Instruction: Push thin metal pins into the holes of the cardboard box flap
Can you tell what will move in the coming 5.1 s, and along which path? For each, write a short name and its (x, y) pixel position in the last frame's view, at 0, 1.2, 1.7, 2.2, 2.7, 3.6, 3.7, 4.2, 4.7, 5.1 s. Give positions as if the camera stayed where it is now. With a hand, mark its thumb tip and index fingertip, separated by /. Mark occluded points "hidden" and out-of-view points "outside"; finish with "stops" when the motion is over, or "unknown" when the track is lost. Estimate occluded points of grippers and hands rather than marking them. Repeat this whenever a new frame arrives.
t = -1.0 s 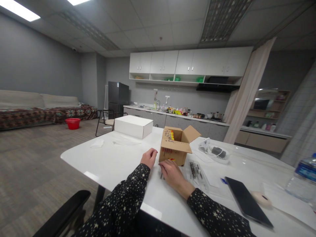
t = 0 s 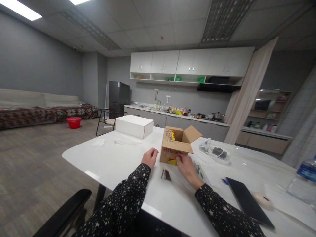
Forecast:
thin metal pin: (172, 159) (143, 170) (142, 167) (153, 154) (166, 138) (175, 140) stops
left hand: (156, 151)/(158, 154) (137, 147)/(135, 152) stops
right hand: (179, 157)/(175, 158) (162, 174)/(159, 173) (143, 169)/(145, 166) (139, 172)/(141, 169) (166, 141)/(167, 137) (179, 137)/(180, 136) (179, 138)/(179, 136) (179, 138)/(177, 132) (179, 136)/(175, 134) (179, 136)/(176, 135)

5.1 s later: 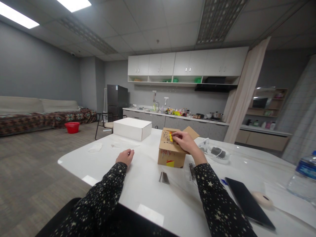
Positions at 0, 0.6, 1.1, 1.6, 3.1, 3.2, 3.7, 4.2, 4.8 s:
right hand: (174, 138)/(171, 136) (174, 139)/(171, 138) (174, 139)/(171, 139) (175, 139)/(171, 138) (173, 142)/(170, 141) (174, 142)/(170, 142) (175, 144)/(171, 143) (170, 141)/(167, 141) (163, 169)/(158, 170)

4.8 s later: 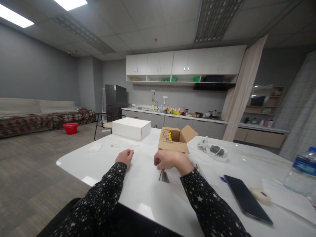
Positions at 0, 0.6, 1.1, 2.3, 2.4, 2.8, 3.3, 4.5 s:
thin metal pin: (160, 176) (160, 177) (157, 177) (153, 172) (152, 172) (149, 169) (152, 147) (167, 136)
right hand: (162, 168)/(157, 169) (166, 176)/(162, 174) (163, 176)/(157, 176) (158, 174)/(154, 172) (158, 172)/(154, 171) (156, 171)/(152, 171) (154, 153)/(152, 156) (168, 138)/(170, 145)

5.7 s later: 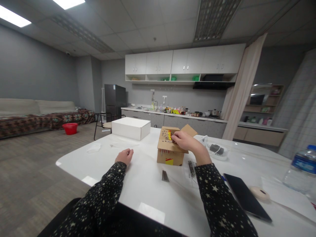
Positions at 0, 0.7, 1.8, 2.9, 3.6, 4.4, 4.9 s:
right hand: (173, 136)/(174, 142) (173, 137)/(174, 143) (172, 138)/(171, 140) (172, 139)/(173, 142) (173, 138)/(170, 129) (175, 138)/(171, 135) (173, 136)/(169, 135)

